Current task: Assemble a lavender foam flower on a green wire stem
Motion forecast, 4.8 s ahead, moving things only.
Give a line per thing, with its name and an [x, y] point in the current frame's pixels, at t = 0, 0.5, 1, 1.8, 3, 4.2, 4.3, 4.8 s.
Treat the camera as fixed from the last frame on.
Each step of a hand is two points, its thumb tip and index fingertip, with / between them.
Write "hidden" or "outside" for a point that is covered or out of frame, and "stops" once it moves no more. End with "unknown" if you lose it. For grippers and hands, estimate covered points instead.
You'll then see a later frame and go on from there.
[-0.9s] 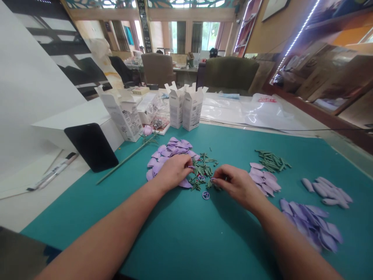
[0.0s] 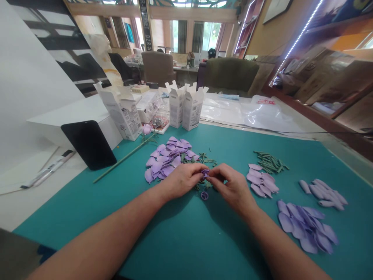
small purple wheel-shaped flower base: [205, 173] [206, 174] [206, 173] [204, 173] [198, 168] [201, 167] stops
narrow pale lavender petal: hidden hidden hidden hidden hidden [319, 199] [321, 198] [222, 165]
left hand: [203, 175]/[211, 174] [206, 179]/[213, 175] [207, 178]/[212, 175] [208, 175]/[208, 174] [204, 164]/[203, 162] [205, 165]/[205, 163] [206, 166]/[205, 163] [205, 174]/[207, 165]
right hand: [209, 177]/[209, 178] [210, 176]/[210, 178] [209, 175]/[212, 178] [205, 178]/[202, 170] [239, 161]/[231, 159] [323, 200]/[321, 202] [325, 198]/[326, 201] [222, 165]/[222, 165]

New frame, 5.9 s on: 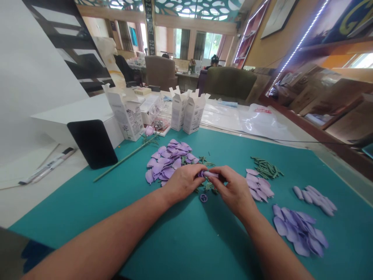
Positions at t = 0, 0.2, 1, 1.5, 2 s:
right hand: [209, 175]/[208, 174] [209, 176]/[207, 174] [208, 175]/[206, 174] [236, 174]/[232, 169] [308, 215]/[300, 206]

